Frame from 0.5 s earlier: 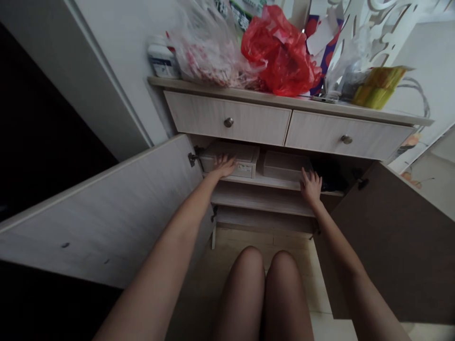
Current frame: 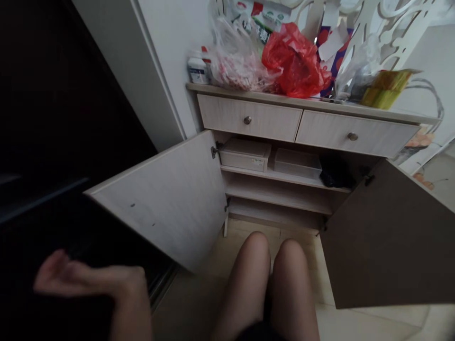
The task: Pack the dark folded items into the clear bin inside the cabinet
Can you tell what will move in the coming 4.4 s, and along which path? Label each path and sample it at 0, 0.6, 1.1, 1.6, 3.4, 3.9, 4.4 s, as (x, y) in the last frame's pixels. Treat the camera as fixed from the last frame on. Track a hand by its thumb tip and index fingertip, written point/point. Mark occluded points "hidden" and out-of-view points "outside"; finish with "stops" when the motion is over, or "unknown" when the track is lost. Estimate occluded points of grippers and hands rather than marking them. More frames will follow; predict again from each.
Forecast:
light wood cabinet door: (174, 201) (219, 213) (245, 184) (247, 180) (249, 180) (249, 180) hidden
light wood cabinet door: (387, 242) (339, 216) (324, 198) (325, 190) (329, 194) (329, 194) (326, 196)
left hand: (133, 228)/(116, 214) (204, 221)/(205, 216) (276, 183)/(277, 184) (280, 175)/(280, 175) (272, 159)/(276, 179) unknown

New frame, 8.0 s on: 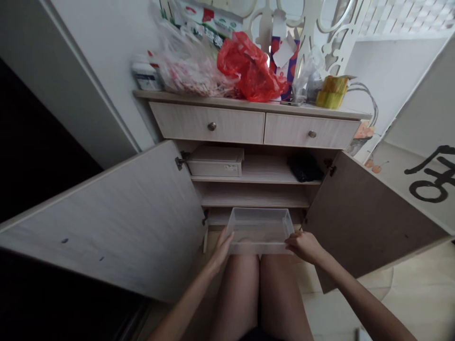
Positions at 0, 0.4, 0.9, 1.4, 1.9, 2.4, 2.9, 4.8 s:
dark plaid folded umbrella: hidden hidden (298, 171) (267, 216) (257, 222) stops
navy folded umbrella: hidden hidden hidden hidden hidden (305, 167) (294, 178) (260, 229)
black patterned folded umbrella: hidden hidden hidden hidden hidden hidden (311, 167) (290, 178)
right hand: (287, 249)/(286, 249) (295, 177)/(300, 174) (302, 178)/(304, 176) (289, 213)/(286, 211) (277, 227)/(272, 219) (301, 179)/(306, 173) (301, 182)/(304, 180) (302, 184)/(303, 183)

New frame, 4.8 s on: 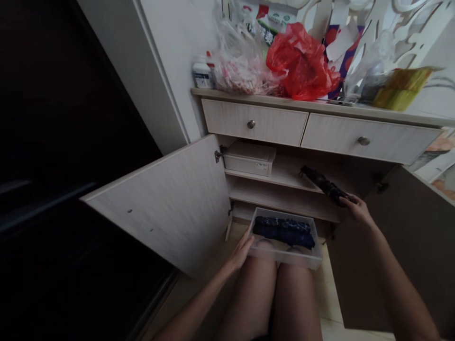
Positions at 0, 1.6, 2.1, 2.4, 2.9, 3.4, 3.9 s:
clear plastic bin: (285, 238) (287, 240) (289, 238) (291, 237) (297, 238) (328, 201) (319, 201)
white plastic drawer case: (250, 158) (250, 158) (255, 160) (268, 167) (271, 168) (255, 181) (254, 182)
dark plaid folded umbrella: (284, 224) (287, 228) hidden hidden hidden (333, 190) (320, 189)
navy folded umbrella: (284, 235) (288, 239) hidden hidden hidden (330, 201) (319, 200)
black patterned folded umbrella: (326, 187) (296, 251) hidden hidden hidden (326, 209) (318, 209)
left hand: (254, 235)/(255, 223) (259, 216)/(259, 211) (269, 167)/(271, 162) (268, 158)/(259, 151) (250, 160)/(248, 164) (224, 177)/(228, 178) (225, 179)/(226, 179)
right hand: (341, 196)/(341, 194) (318, 238)/(302, 240) unknown

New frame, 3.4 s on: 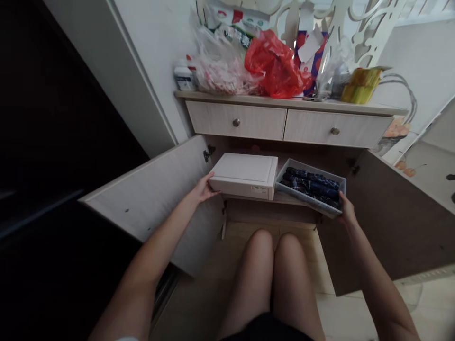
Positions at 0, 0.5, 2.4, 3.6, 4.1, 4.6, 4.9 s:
light wood cabinet door: (164, 201) (164, 201) (164, 201) (164, 201) (164, 201) (185, 203) (225, 197)
light wood cabinet door: (380, 223) (380, 223) (380, 223) (380, 223) (380, 223) (373, 220) (335, 207)
white plastic drawer case: (244, 175) (244, 177) (276, 165) (277, 155) stops
dark plaid folded umbrella: (314, 177) (303, 177) hidden hidden hidden hidden hidden
navy folded umbrella: (313, 187) (303, 187) hidden hidden hidden hidden hidden
left hand: (214, 174)/(218, 175) (215, 176)/(217, 176) (255, 174)/(253, 170) (259, 161)/(260, 162) unknown
right hand: (338, 191)/(333, 193) (329, 185)/(323, 187) (298, 178)/(300, 177) unknown

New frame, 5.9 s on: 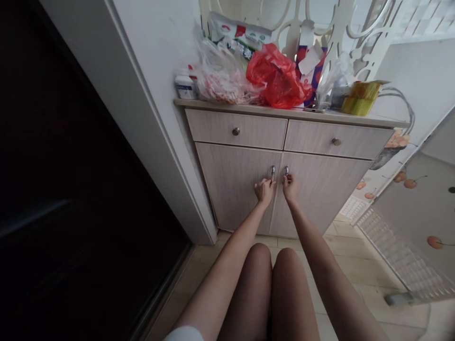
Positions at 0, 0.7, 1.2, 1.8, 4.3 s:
left hand: (274, 183)/(273, 185) (274, 181)/(273, 183) (253, 184)/(253, 173) (267, 192)/(266, 182) (271, 169)/(267, 158)
right hand: (285, 175)/(284, 177) (285, 174)/(284, 176) (295, 200)/(294, 184) (290, 194)/(290, 184) unknown

